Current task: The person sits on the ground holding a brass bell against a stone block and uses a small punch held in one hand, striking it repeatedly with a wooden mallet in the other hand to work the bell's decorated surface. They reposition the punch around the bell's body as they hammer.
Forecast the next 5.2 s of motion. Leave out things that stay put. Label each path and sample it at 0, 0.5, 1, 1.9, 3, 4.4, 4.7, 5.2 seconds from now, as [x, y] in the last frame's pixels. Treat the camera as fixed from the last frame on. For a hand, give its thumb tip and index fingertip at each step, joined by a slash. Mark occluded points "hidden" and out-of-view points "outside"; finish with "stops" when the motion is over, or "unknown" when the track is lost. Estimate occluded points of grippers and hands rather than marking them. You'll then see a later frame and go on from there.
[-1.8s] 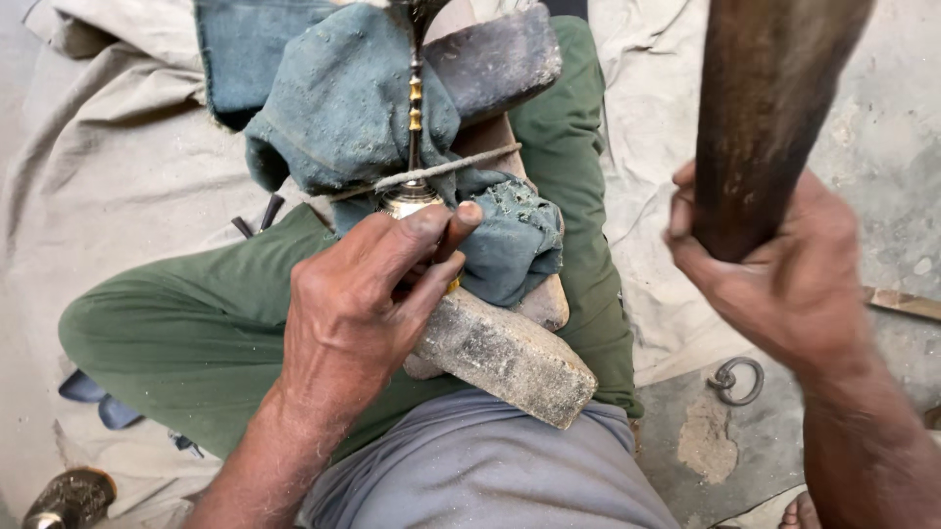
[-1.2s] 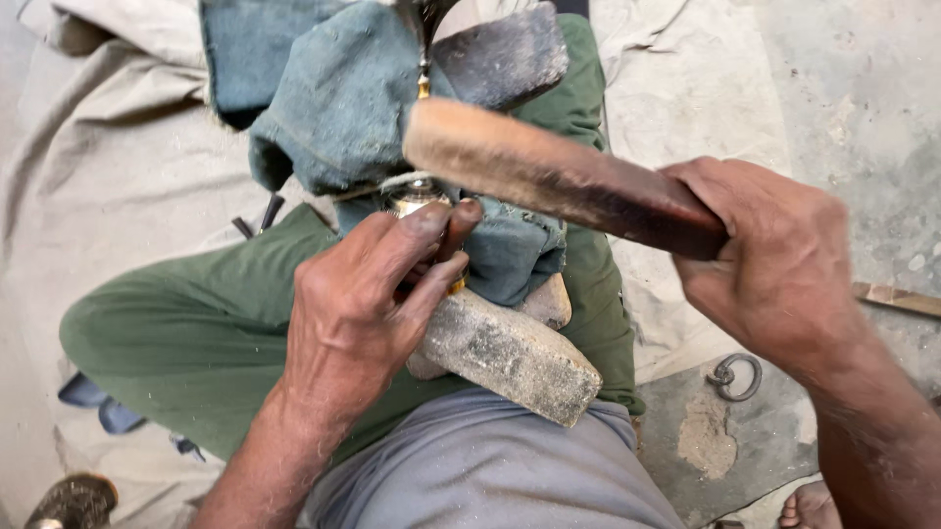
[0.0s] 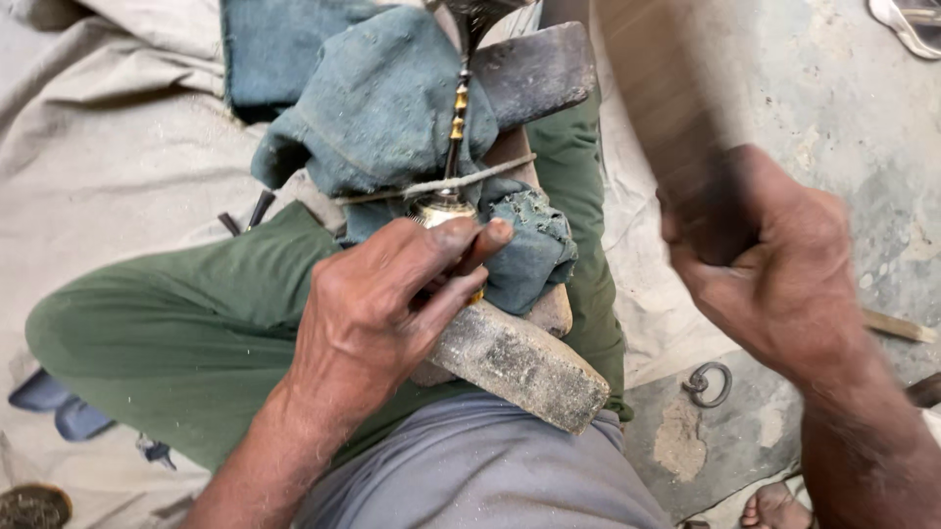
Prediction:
wooden mallet stick: [673, 125] [556, 207] [729, 114] [693, 313] [609, 161] [656, 128] [682, 136] [717, 121]
small reddish-brown punch: [482, 247] [474, 252] [465, 242] [273, 299] [497, 175] [489, 171] stops
left hand: [477, 277]/[471, 227] [474, 275]/[465, 224] [470, 277]/[468, 221] [317, 309]/[275, 280] [480, 226]/[500, 156] [478, 223]/[490, 149] [473, 225]/[485, 152] [477, 220]/[485, 138]
right hand: [673, 214]/[666, 185] [662, 221]/[668, 203] [654, 203]/[671, 177] [627, 310]/[658, 297] [607, 250]/[612, 221] [649, 227]/[653, 208] [648, 224]/[650, 205] [653, 213]/[660, 179]

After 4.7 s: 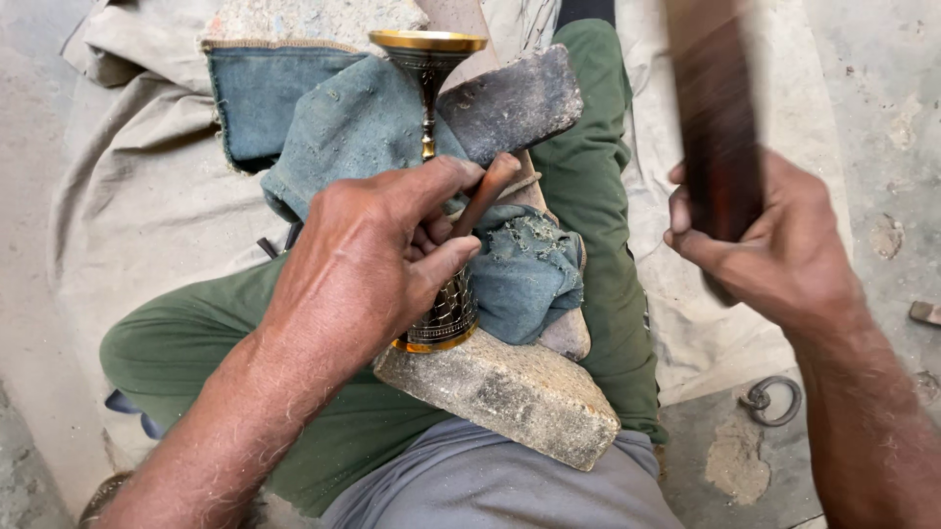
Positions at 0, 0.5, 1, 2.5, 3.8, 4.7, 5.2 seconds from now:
wooden mallet stick: [718, 132] [754, 116] [635, 146] [732, 73] [698, 135] [689, 132] [648, 236]
small reddish-brown punch: [482, 197] [479, 193] [478, 198] [480, 194] [481, 192] [477, 186] [377, 272]
left hand: [471, 253]/[476, 179] [473, 249]/[473, 166] [468, 254]/[470, 184] [478, 252]/[478, 162] [479, 248]/[480, 164] [480, 239]/[470, 156] [452, 316]/[380, 261]
right hand: [679, 233]/[681, 212] [682, 224]/[688, 186] [688, 229]/[680, 203] [711, 210]/[718, 194] [797, 195]/[785, 168] [771, 199]/[773, 176] [614, 293]/[624, 249]

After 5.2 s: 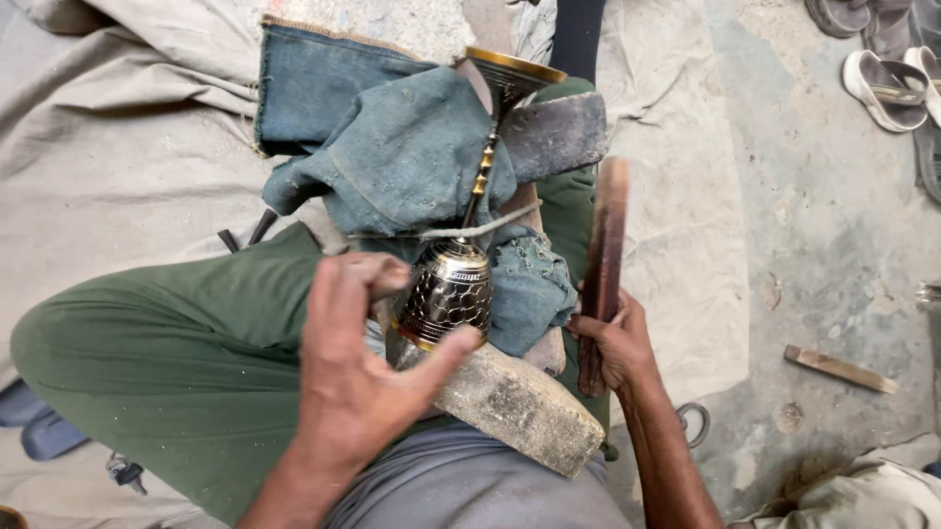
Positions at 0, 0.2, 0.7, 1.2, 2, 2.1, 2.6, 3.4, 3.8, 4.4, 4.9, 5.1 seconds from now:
wooden mallet stick: [603, 272] [589, 264] [579, 263] [579, 263] [579, 264] [580, 263] [580, 267] [653, 230] [714, 200] [680, 136] [714, 133] [727, 131]
small reddish-brown punch: [385, 279] [390, 251] [297, 272] [338, 274] [370, 284] [382, 285] [401, 261] [468, 227] [489, 219] [499, 225] stops
engraved black and brass goblet-shaped bell: [463, 242] [451, 237] [418, 237] [418, 237] [439, 242] [441, 241] [477, 245] stops
left hand: [454, 328]/[391, 269] [467, 320]/[402, 237] [321, 282]/[312, 252] [390, 323]/[338, 267] [454, 341]/[370, 274] [452, 337]/[378, 275] [403, 286]/[402, 244] [471, 275]/[481, 191] [485, 273]/[496, 201] [495, 280]/[512, 197] [494, 278]/[514, 189] [492, 280]/[505, 198]
right hand: [571, 321]/[580, 281] [559, 311]/[564, 273] [548, 310]/[556, 273] [547, 307]/[555, 270] [546, 308]/[555, 271] [546, 309]/[555, 271] [548, 315]/[556, 279] [615, 311]/[644, 254] [619, 307]/[637, 285] [685, 249]/[692, 221] [677, 246]/[684, 212] [684, 230]/[691, 196]

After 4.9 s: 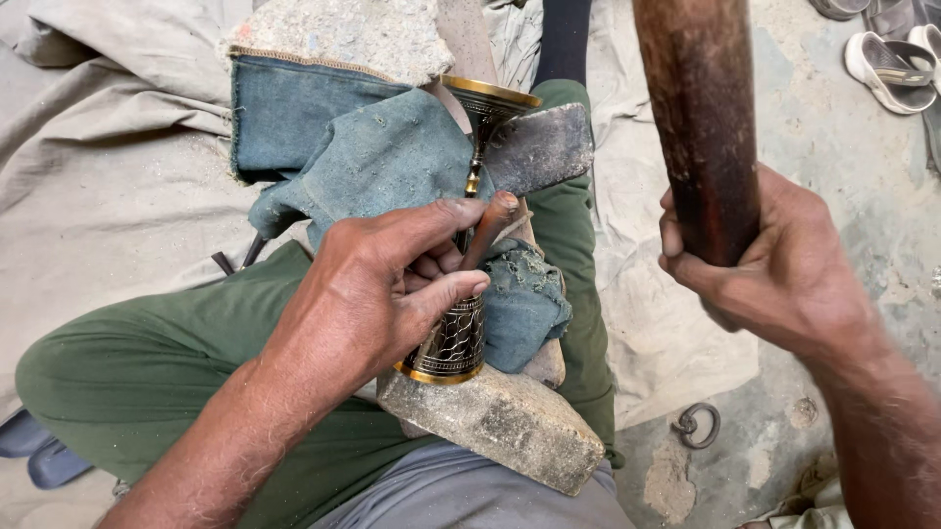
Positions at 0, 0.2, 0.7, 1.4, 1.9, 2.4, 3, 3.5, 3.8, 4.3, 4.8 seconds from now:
wooden mallet stick: [706, 132] [719, 129] [684, 129] [640, 183] [635, 164] [780, 138] [629, 200] [463, 237] [552, 203] [672, 148] [606, 205]
small reddish-brown punch: [484, 235] [484, 236] [482, 236] [488, 234] [485, 232] [480, 232] [487, 234] [434, 329] [431, 270] [486, 230] [490, 234]
left hand: [482, 294]/[497, 201] [480, 295]/[489, 211] [481, 291]/[488, 211] [478, 289]/[485, 211] [475, 288]/[480, 215] [483, 287]/[478, 210] [475, 282]/[485, 204] [420, 364]/[426, 306] [451, 307]/[441, 246] [482, 281]/[480, 203] [487, 285]/[487, 217]
right hand: [673, 249]/[678, 215] [678, 233]/[684, 198] [695, 253]/[697, 215] [695, 251]/[689, 231] [702, 243]/[702, 212] [691, 238]/[709, 202] [718, 243]/[692, 200] [502, 345]/[483, 300] [553, 326]/[544, 277] [672, 267]/[674, 239] [668, 260]/[667, 238]

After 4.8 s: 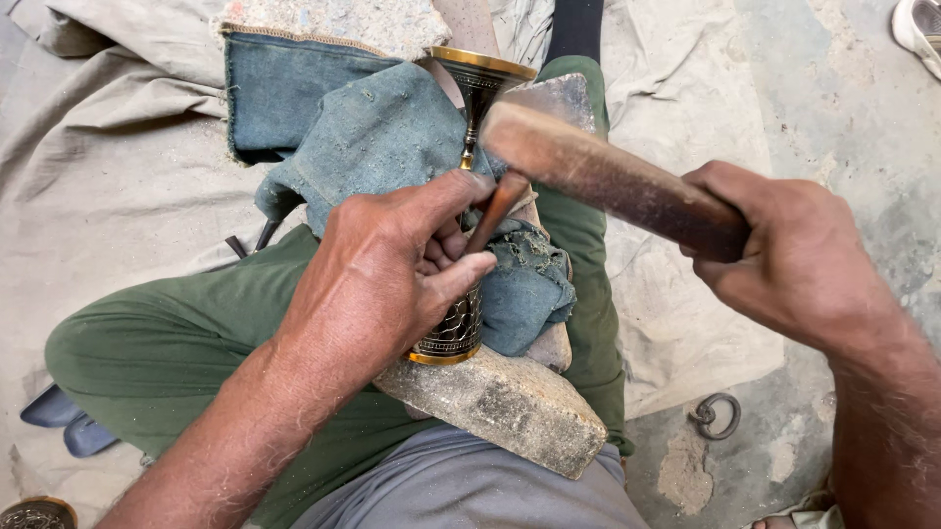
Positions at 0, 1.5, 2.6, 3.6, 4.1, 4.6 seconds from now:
wooden mallet stick: [620, 185] [626, 165] [678, 159] [741, 90] [927, 78] [624, 210]
small reddish-brown punch: [493, 215] [498, 210] [508, 200] [508, 191] [503, 187] [404, 254]
left hand: [490, 267]/[489, 197] [496, 264]/[498, 177] [500, 253]/[503, 174] [501, 248]/[502, 175] [498, 242]/[497, 170] [415, 290]/[413, 226]
right hand: [686, 242]/[685, 219] [689, 229]/[688, 206] [744, 217]/[744, 193] [749, 216]/[745, 191] [793, 144]/[820, 87] [621, 345]/[594, 285]

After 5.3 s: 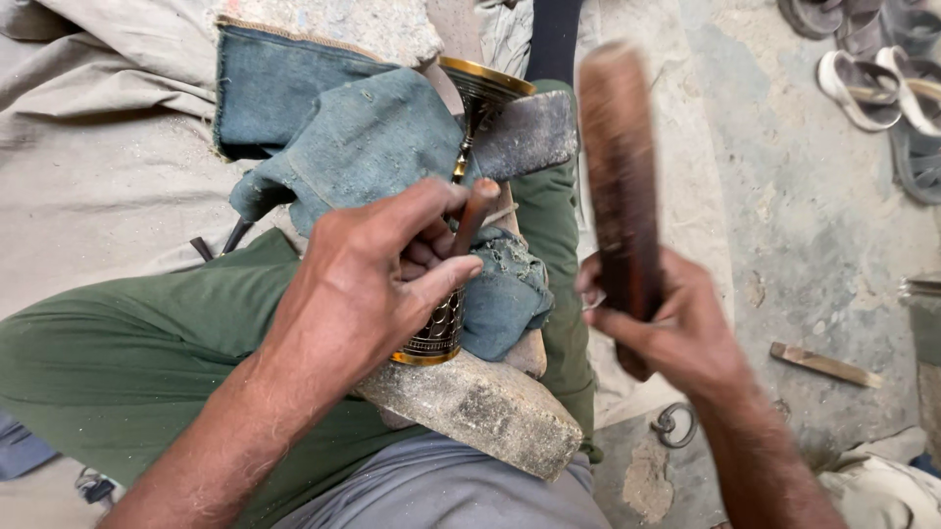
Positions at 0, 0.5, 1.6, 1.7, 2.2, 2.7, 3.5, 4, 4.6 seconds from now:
wooden mallet stick: [623, 213] [632, 143] [705, 163] [608, 196] [709, 160] [673, 145] [647, 169] [680, 148] [680, 195]
small reddish-brown punch: [470, 220] [478, 212] [486, 216] [487, 219] [488, 216] [489, 216] [493, 218] [493, 220] [503, 220]
left hand: [478, 269]/[478, 198] [475, 262]/[475, 195] [476, 269]/[473, 212] [476, 271]/[473, 212] [475, 268]/[481, 203] [473, 267]/[481, 204] [479, 270]/[488, 206] [479, 274]/[489, 209] [489, 273]/[500, 205]
right hand: [589, 313]/[591, 278] [636, 252]/[644, 225] [651, 242]/[664, 215] [644, 260]/[648, 235] [661, 261]/[660, 233] [653, 259]/[654, 233] [660, 254]/[667, 230] [666, 251]/[678, 223] [688, 263]/[695, 242]

